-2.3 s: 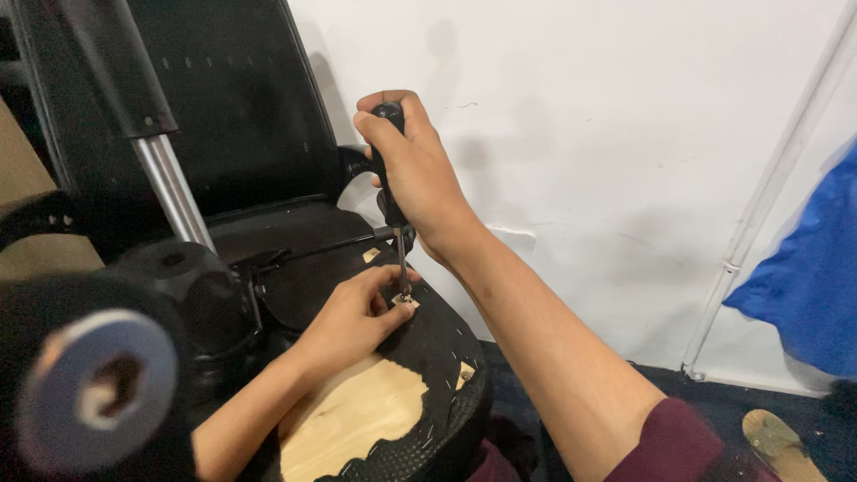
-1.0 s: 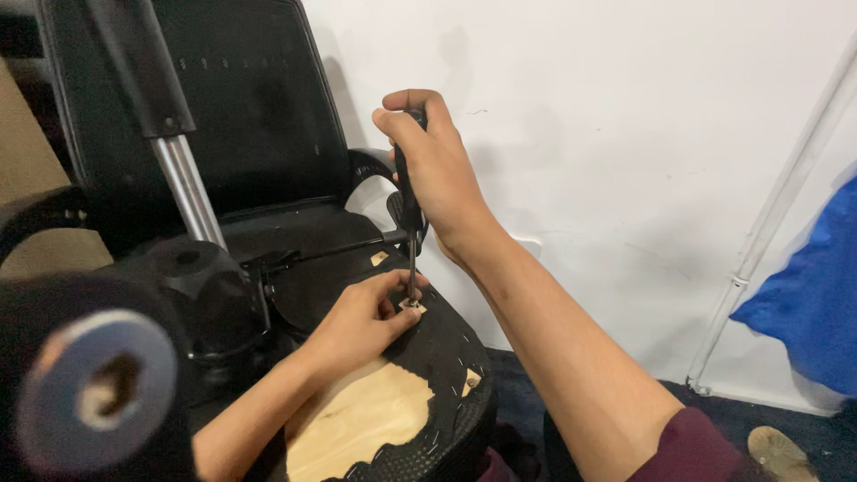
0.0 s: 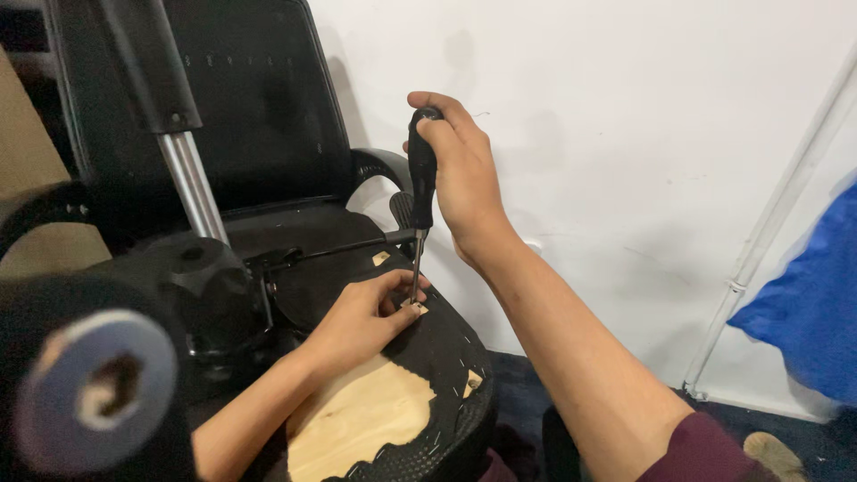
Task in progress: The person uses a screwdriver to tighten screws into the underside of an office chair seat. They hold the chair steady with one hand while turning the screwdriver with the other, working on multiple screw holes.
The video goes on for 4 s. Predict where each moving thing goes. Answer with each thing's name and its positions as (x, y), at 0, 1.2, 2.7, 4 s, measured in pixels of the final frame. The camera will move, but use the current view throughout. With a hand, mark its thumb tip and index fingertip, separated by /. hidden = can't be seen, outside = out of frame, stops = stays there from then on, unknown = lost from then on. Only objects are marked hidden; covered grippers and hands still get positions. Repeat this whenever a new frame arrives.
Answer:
black-handled screwdriver: (422, 204) (427, 207) (402, 204) (410, 197)
right hand: (427, 124)/(405, 99) (410, 117)/(419, 111) (403, 136)/(391, 111) (401, 123)/(402, 101)

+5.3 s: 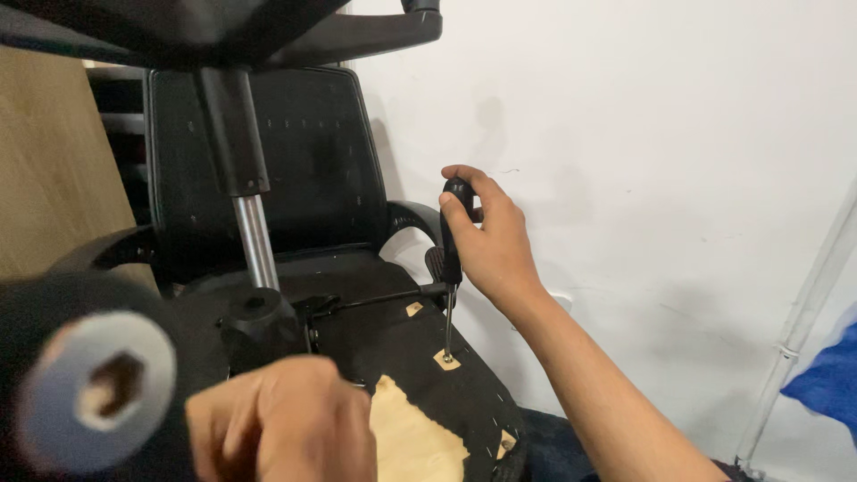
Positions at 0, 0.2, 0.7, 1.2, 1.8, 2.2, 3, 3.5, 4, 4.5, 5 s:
black-handled screwdriver: (453, 265) (450, 267) (434, 270) (444, 266) (443, 266) (442, 265) stops
left hand: outside (413, 250)/(426, 250) (454, 361)/(435, 346) (457, 357)/(444, 341) (456, 358)/(445, 354) (456, 356)/(445, 353) (457, 356)/(446, 352) (456, 356)/(446, 352) (454, 356)/(447, 343) stops
right hand: (447, 199)/(445, 177) (430, 204)/(442, 173) (426, 197)/(416, 171) (430, 208)/(436, 180) (426, 206)/(432, 179) (423, 206)/(428, 177) (419, 209)/(423, 179) (416, 211)/(420, 182) (431, 204)/(426, 174) (422, 209)/(421, 175) (419, 210)/(417, 174)

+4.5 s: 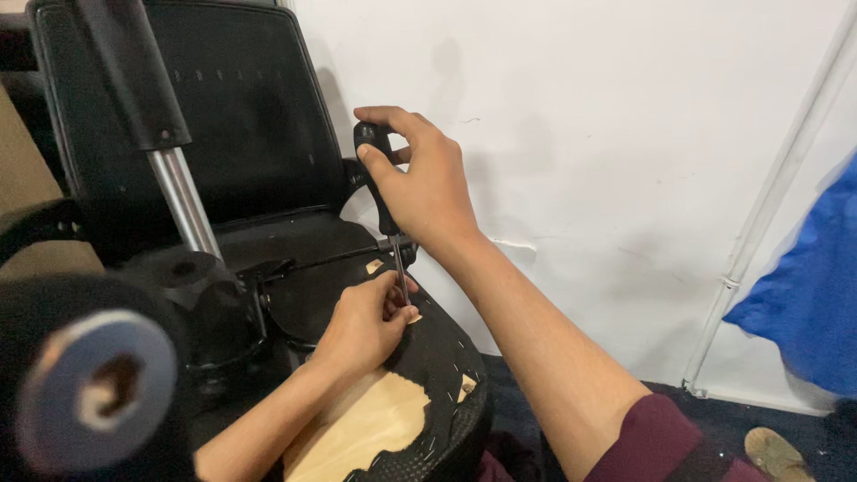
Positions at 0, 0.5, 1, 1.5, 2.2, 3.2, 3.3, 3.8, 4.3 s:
right hand: (364, 153)/(360, 114) (360, 154)/(355, 112) (358, 154)/(354, 114) (357, 156)/(351, 114) (353, 157)/(349, 114) (350, 166)/(369, 130) (349, 151)/(379, 118) (354, 149)/(367, 129) (362, 146)/(381, 123)

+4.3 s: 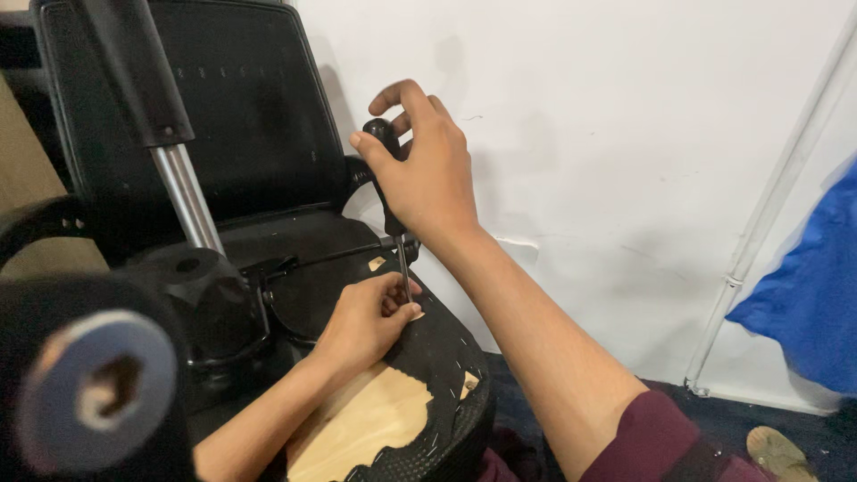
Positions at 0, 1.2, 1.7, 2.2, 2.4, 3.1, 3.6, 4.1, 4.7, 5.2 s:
right hand: (363, 142)/(383, 119) (375, 143)/(385, 113) (360, 153)/(403, 124) (374, 147)/(390, 115) (371, 147)/(386, 115) (379, 136)/(388, 110) (372, 147)/(383, 104) (385, 141)/(381, 124) (363, 147)/(372, 122) (363, 144)/(394, 119)

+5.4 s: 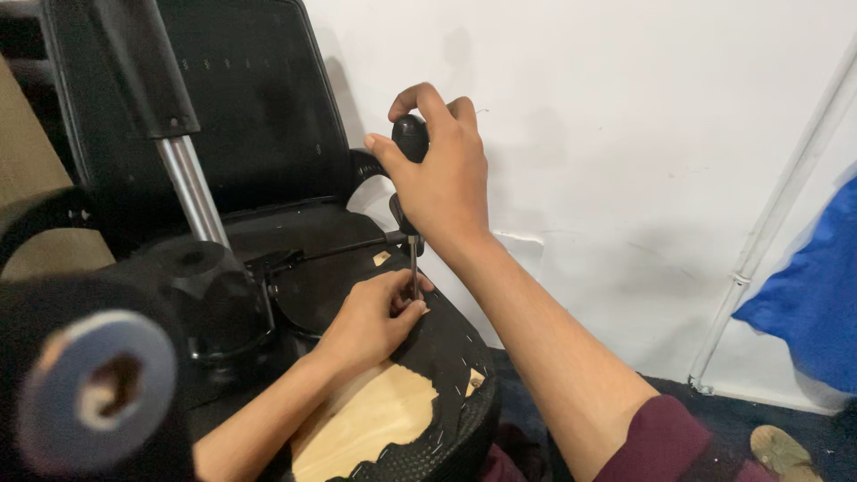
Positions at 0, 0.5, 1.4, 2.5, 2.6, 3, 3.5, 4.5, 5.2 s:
black-handled screwdriver: (410, 210) (401, 208) (389, 208) (418, 206) (418, 207) (418, 206) (415, 203) (406, 206) (401, 207)
left hand: (424, 305)/(424, 289) (422, 306)/(420, 291) (396, 300)/(422, 286) (395, 298)/(422, 283) (394, 300)/(421, 280) (393, 301)/(421, 289) (392, 301)/(420, 287) (414, 292)/(420, 285) (411, 293)/(421, 285)
right hand: (373, 142)/(397, 122) (394, 135)/(382, 118) (396, 131)/(355, 105) (404, 131)/(416, 111) (402, 129)/(412, 110) (390, 133)/(419, 120) (420, 121)/(399, 96) (397, 138)/(387, 109) (386, 131)/(383, 104)

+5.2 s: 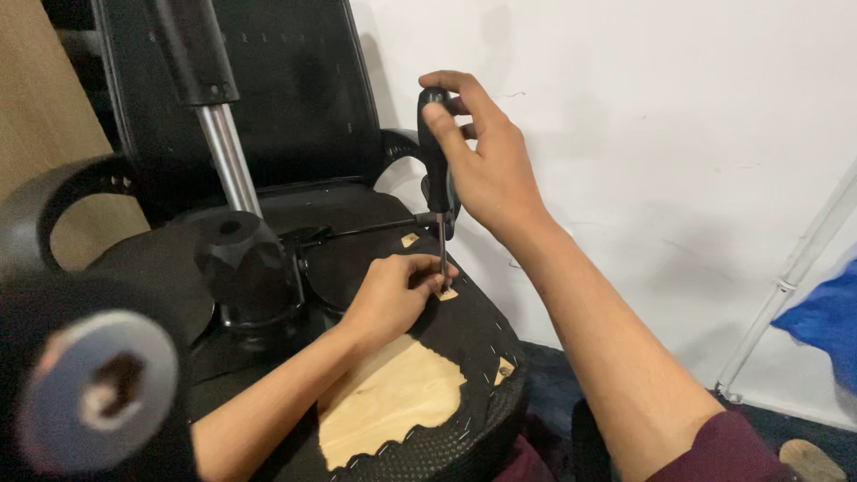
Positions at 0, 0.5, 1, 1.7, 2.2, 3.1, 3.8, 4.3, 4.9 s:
black-handled screwdriver: (438, 187) (434, 188) (448, 185) (442, 185) (449, 185) (442, 186) (455, 186) (445, 188) (469, 186)
left hand: (440, 278)/(450, 270) (441, 279)/(448, 269) (425, 281)/(447, 272) (421, 284)/(448, 274) (421, 284)/(449, 273) (417, 285)/(446, 275) (442, 281)/(450, 272) (427, 281)/(446, 272) (420, 282)/(448, 271)
right hand: (428, 107)/(425, 80) (419, 112)/(433, 96) (458, 105)/(463, 89) (446, 106)/(422, 86) (424, 116)/(455, 92) (417, 132)/(441, 92) (428, 129)/(477, 94) (456, 99)/(434, 86) (473, 116)/(488, 89)

